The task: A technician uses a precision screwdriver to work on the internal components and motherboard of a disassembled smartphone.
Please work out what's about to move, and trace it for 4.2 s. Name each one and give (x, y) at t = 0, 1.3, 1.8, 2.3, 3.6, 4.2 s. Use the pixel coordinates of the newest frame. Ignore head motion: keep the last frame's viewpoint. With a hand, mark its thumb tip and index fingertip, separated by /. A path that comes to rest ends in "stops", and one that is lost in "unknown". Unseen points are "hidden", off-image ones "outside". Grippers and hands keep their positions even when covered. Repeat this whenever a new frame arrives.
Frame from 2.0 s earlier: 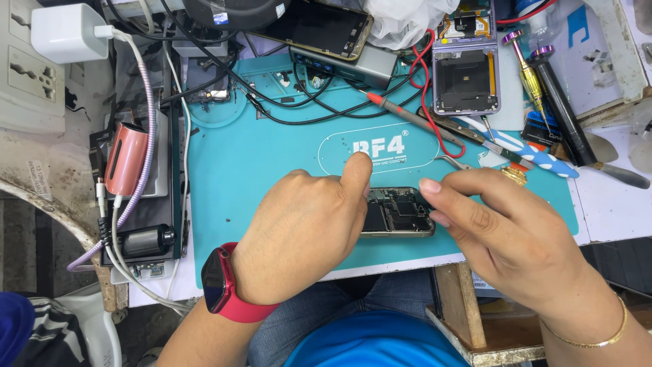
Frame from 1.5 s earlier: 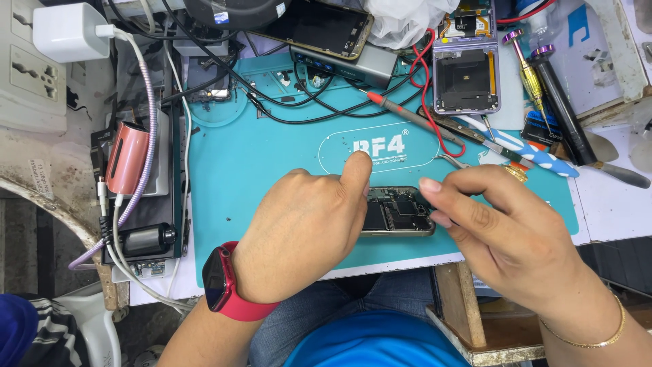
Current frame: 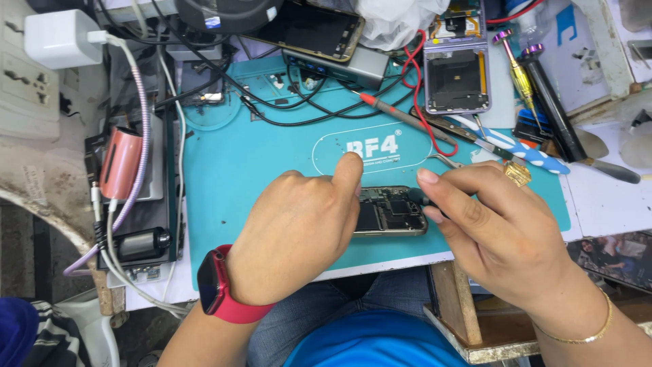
right hand: (434, 207)/(425, 176) (435, 206)/(420, 176) (438, 206)/(419, 180) (428, 208)/(421, 176) (421, 201)/(433, 195) (440, 214)/(424, 201)

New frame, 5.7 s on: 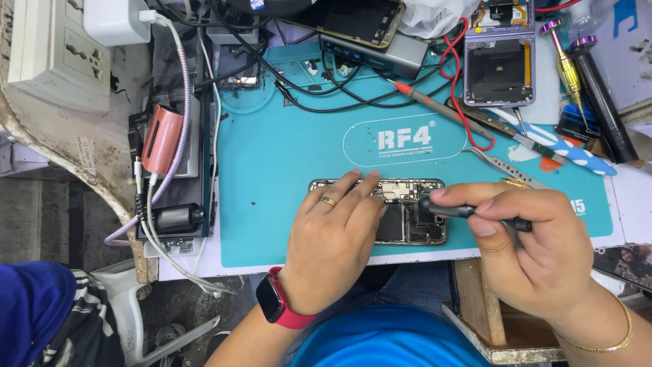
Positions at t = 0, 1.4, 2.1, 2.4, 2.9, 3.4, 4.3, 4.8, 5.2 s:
opened smartphone with exposed motherboard: (380, 212) (379, 213) (379, 213) (380, 212) (379, 213) (376, 213) (393, 213) stops
dark gray precision screwdriver: (473, 212) (453, 219) (451, 221) (451, 220) (451, 221) (508, 185) (492, 201) (482, 199) (468, 202)
left hand: (380, 207)/(376, 209) (381, 207)/(379, 206) (383, 206)/(378, 206) (379, 204)/(379, 204) (379, 206)/(379, 206) (400, 258)/(381, 192) (401, 246)/(384, 198) (404, 240)/(381, 199) (404, 240)/(383, 195)
right hand: (481, 219)/(490, 211) (465, 228)/(465, 219) (460, 227)/(458, 219) (462, 229)/(462, 221) (461, 229)/(459, 222) (524, 193)/(541, 180) (485, 203)/(486, 191) (473, 201)/(478, 188) (465, 206)/(465, 196)

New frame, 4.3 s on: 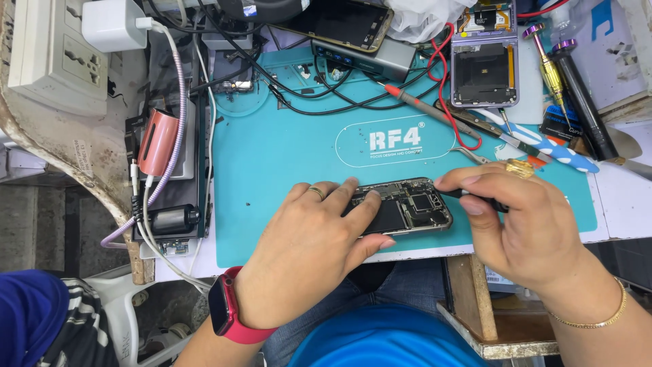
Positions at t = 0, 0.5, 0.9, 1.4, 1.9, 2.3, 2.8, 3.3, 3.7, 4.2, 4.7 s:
dark gray precision screwdriver: (477, 197) (467, 195) (454, 198) (441, 194) (443, 197) (440, 193) (440, 194) (449, 193) (454, 191) (440, 191) (441, 190)
right hand: (471, 199)/(471, 187) (459, 197)/(463, 184) (452, 202)/(450, 192) (442, 201)/(456, 192) (462, 216)/(445, 213) (464, 209)/(446, 198) (461, 212)/(444, 196) (451, 205)/(459, 194) (449, 210)/(464, 187) (454, 209)/(448, 198) (454, 203)/(453, 195)

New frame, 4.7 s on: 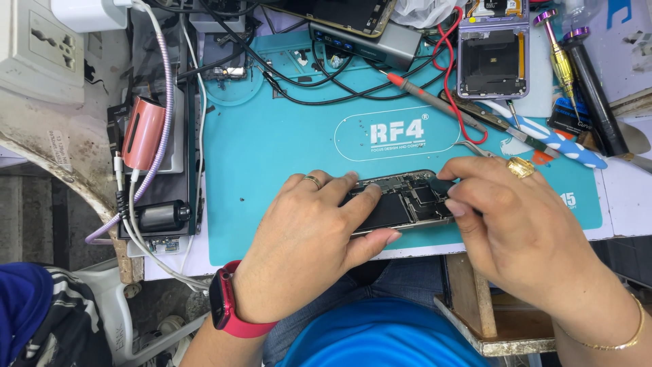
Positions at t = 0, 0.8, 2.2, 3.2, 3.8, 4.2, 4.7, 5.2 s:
opened smartphone with exposed motherboard: (387, 205) (379, 214) stops
dark gray precision screwdriver: (446, 188) (504, 146) (496, 147) (533, 143) (528, 141) (527, 144) (531, 143) (525, 144)
left hand: (397, 237)/(377, 186) (405, 255)/(384, 188) (406, 117)/(397, 116) (431, 139)/(428, 135) (438, 141)/(433, 138) stops
right hand: (460, 200)/(460, 192) (501, 153)/(530, 123) (495, 156)/(518, 125) (542, 150)/(587, 133) (541, 149)/(584, 129) (535, 149)/(581, 131) (538, 151)/(587, 132) (533, 152)/(580, 134)

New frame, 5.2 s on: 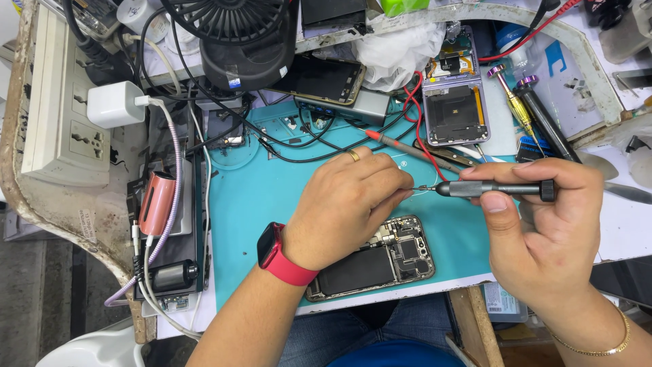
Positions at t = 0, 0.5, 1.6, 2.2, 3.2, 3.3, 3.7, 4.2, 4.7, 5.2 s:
dark gray precision screwdriver: (485, 189) (461, 198) (450, 206) (446, 205) (445, 208) (444, 210) (446, 212) (445, 213) (444, 209) (438, 212)
left hand: (409, 188)/(405, 191) (392, 192)/(392, 183) (403, 214)/(391, 201) (394, 190)/(381, 191) (393, 190)/(381, 189) (394, 189)/(380, 189) (394, 190)/(381, 189) (401, 213)/(386, 194) stops
right hand: (493, 195)/(528, 178) (463, 206)/(477, 160) (451, 212)/(458, 168) (440, 217)/(442, 174) (453, 215)/(440, 174) (460, 215)/(438, 177) (457, 216)/(446, 180) (461, 216)/(448, 178) (451, 216)/(445, 177) (441, 225)/(433, 186)

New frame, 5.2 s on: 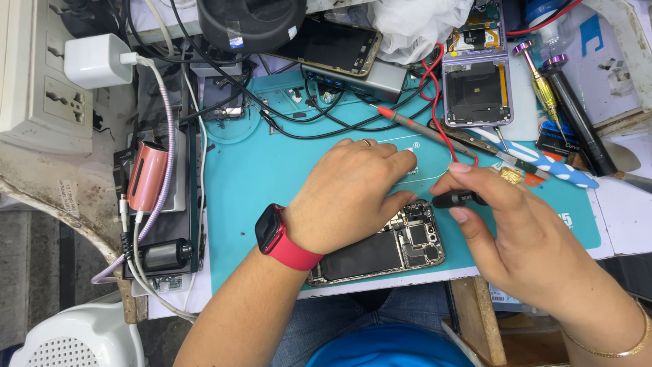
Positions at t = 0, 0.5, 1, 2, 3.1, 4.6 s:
dark gray precision screwdriver: (457, 199) (456, 198) (480, 179) (509, 176) (532, 179) (475, 192)
left hand: (410, 199)/(397, 177) (411, 198)/(396, 178) (412, 193)/(394, 177) (421, 182)/(409, 183) (412, 153)/(400, 161) (403, 178)/(400, 170)
right hand: (458, 213)/(456, 170) (456, 211)/(454, 173) (472, 191)/(501, 148) (498, 189)/(559, 156) (521, 189)/(586, 169) (467, 207)/(495, 163)

